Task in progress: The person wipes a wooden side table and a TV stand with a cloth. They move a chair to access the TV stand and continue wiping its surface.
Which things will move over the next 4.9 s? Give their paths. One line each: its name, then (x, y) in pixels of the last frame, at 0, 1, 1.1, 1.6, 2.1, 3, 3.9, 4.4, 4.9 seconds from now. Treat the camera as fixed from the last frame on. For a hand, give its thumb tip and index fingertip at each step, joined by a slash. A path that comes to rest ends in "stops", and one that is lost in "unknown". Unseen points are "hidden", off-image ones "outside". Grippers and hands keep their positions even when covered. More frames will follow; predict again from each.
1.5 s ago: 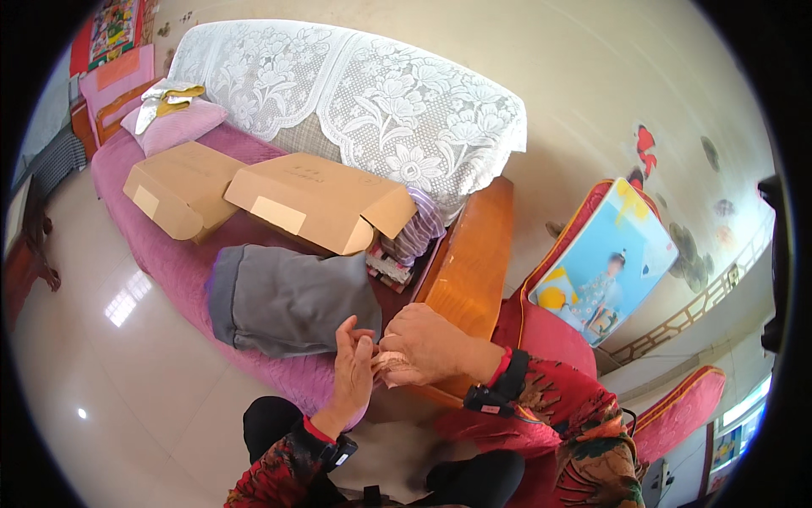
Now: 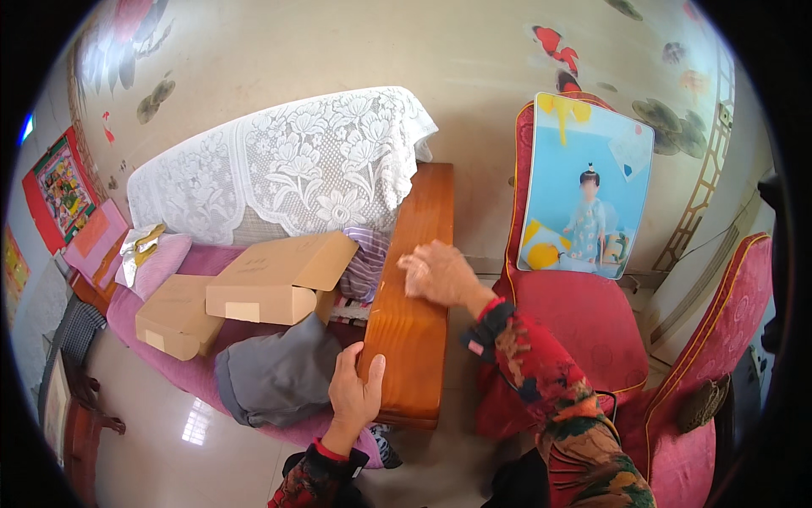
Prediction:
peach cleaning cloth: (414, 268) (438, 329) (435, 304) (439, 245) (451, 365) (432, 258) (413, 346) (430, 261) (426, 346)
left hand: (379, 362)/(359, 344) (369, 359)/(356, 349) (369, 361)/(357, 351) (370, 366)/(358, 355) (373, 368)/(349, 337) (405, 339)/(386, 284) (407, 336)/(389, 283) stops
right hand: (411, 286)/(413, 266) (437, 330)/(439, 323) (435, 304)/(440, 300) (430, 243)/(436, 245) (454, 354)/(444, 356) (426, 265)/(430, 250) (384, 378)/(375, 348) (420, 268)/(426, 252) (417, 342)/(423, 338)

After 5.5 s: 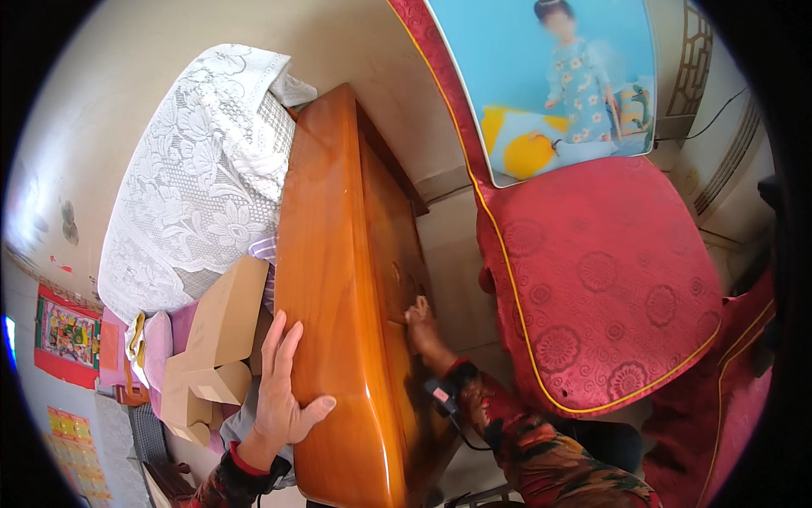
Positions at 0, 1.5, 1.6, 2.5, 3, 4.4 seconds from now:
peach cleaning cloth: (417, 309) (429, 334) (412, 339) (338, 454) (317, 192) (342, 149)
left hand: (335, 399)/(293, 327) (330, 397)/(292, 327) (335, 392)/(297, 326) (346, 438)/(331, 400) (348, 484)/(325, 430) (320, 236)/(322, 264)
right hand: (401, 308)/(408, 299) (422, 327)/(420, 324) (410, 324)/(411, 312) (367, 467)/(316, 461) (319, 203)/(304, 186) (351, 165)/(339, 137)

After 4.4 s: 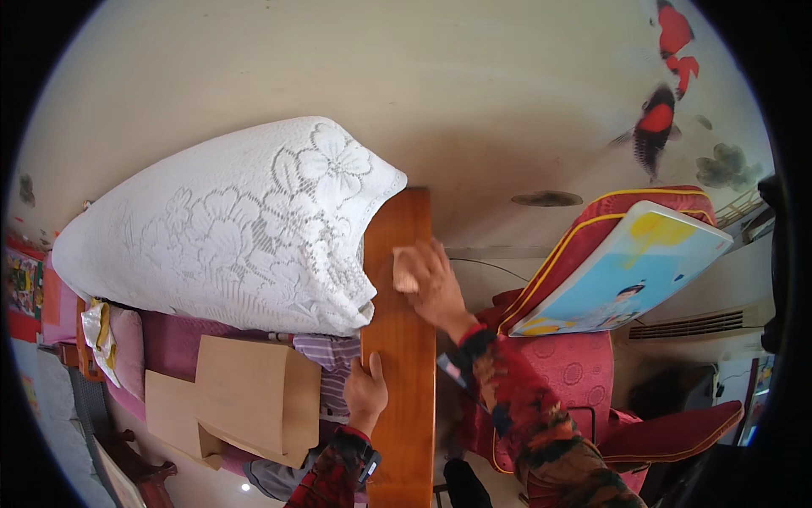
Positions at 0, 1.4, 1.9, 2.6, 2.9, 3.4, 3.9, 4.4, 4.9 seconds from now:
peach cleaning cloth: (406, 271) (400, 364) (422, 267) (445, 351) (405, 319) (405, 302) (408, 276) (418, 252) (413, 379)
left hand: (376, 354)/(364, 364) (369, 355)/(358, 363) (364, 356)/(356, 364) (345, 355)/(343, 354) (346, 359)/(345, 360) (354, 362)/(353, 367) (358, 364)/(355, 359) (358, 357)/(354, 358) (355, 352)/(349, 350)
right hand: (410, 289)/(407, 258) (404, 376)/(392, 348) (410, 288)/(430, 251) (441, 355)/(445, 340) (407, 328)/(404, 313) (399, 300)/(403, 293) (404, 277)/(405, 267) (414, 257)/(411, 242) (396, 401)/(403, 374)

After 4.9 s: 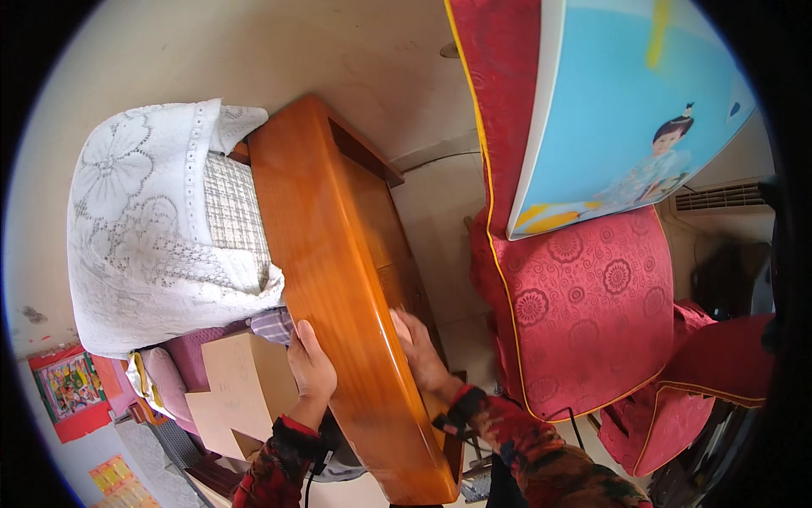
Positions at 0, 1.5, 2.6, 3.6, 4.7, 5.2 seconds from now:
peach cleaning cloth: (400, 328) (422, 478) (452, 469) outside outside outside
left hand: (301, 322)/(310, 316) (351, 496)/(345, 486) (355, 487)/(349, 478) (374, 493)/(370, 480) outside outside
right hand: (388, 360)/(383, 327) (417, 482)/(419, 469) (440, 480)/(456, 469) outside outside outside

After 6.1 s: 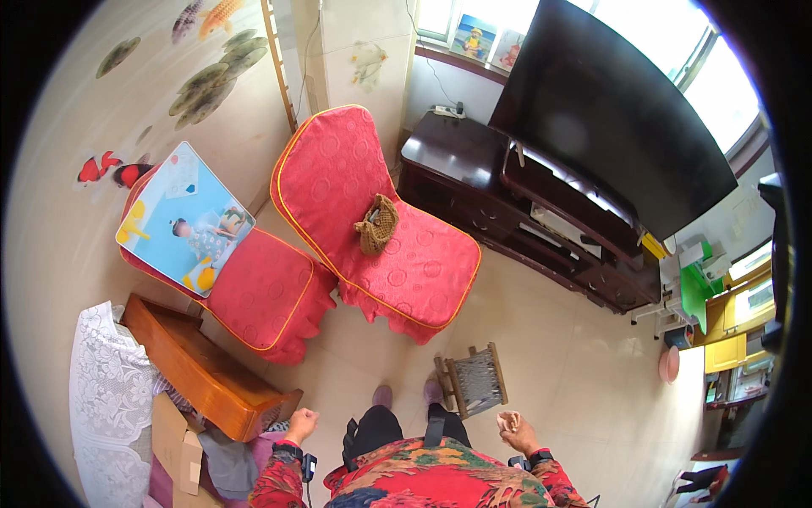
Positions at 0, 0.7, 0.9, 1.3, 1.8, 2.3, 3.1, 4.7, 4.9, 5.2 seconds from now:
peach cleaning cloth: (509, 422) (506, 334) (474, 322) (456, 312) (465, 304) (458, 312) (433, 344) (513, 337) (518, 331) (517, 319)
red covered chair: (374, 248) (374, 248) (374, 248) (363, 230) (359, 237) (354, 248) (350, 253) (360, 260) stops
small wooden folding stool: (475, 382) (475, 382) (475, 382) (475, 382) (475, 382) (475, 382) (475, 382) (475, 382) (506, 361) (509, 348)
left hand: (317, 412)/(314, 417) (306, 300)/(294, 303) (273, 207)/(245, 208) (291, 167)/(277, 167) (294, 173)/(279, 172) (274, 187)/(264, 190) (259, 179)/(248, 183) (430, 298)/(423, 296) (423, 290)/(414, 286) (431, 304)/(415, 296)
right hand: (500, 434)/(504, 416) (509, 328)/(504, 332) (480, 316)/(471, 315) (460, 305)/(453, 303) (469, 296)/(465, 299) (461, 306)/(459, 305) (435, 340)/(433, 339) (513, 332)/(511, 332) (510, 326)/(517, 317) (515, 317)/(517, 315)

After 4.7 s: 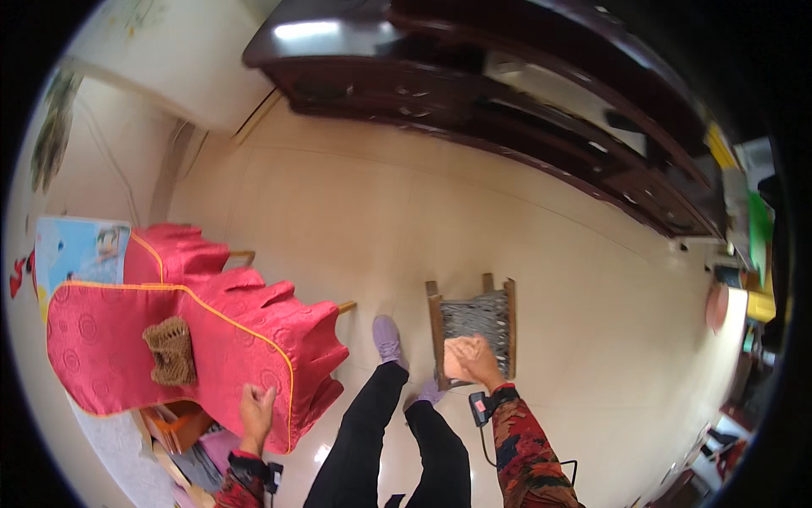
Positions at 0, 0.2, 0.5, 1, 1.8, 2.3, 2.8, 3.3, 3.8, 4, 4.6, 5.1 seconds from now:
peach cleaning cloth: (461, 357) (480, 326) (474, 314) (348, 251) (353, 168) (330, 26) (330, 26) (330, 26) (330, 26) (330, 26) (333, 18) (333, 18)
small wooden folding stool: (473, 330) (478, 337) (476, 330) (392, 232) (321, 267) (321, 267) (321, 267) (318, 273) (324, 232) (308, 190) hidden hidden
left hand: (273, 388)/(261, 391) (263, 370)/(246, 375) (287, 380)/(261, 377) (299, 375)/(274, 372) (310, 387)/(283, 379) (322, 386)/(307, 387) (238, 125)/(235, 131) (269, 40)/(268, 30) (268, 39)/(266, 29) (274, 40)/(270, 28) (327, 38)/(322, 16) (324, 40)/(325, 19)
right hand: (461, 349)/(462, 341) (465, 318)/(484, 289) (472, 306)/(477, 298) (342, 261)/(348, 246) (348, 156)/(346, 151) (345, 59)/(341, 43) (319, 137)/(325, 132) (329, 282)/(328, 277) (328, 252)/(325, 254) (322, 197)/(315, 199) (325, 114)/(333, 108) (351, 47)/(359, 37)

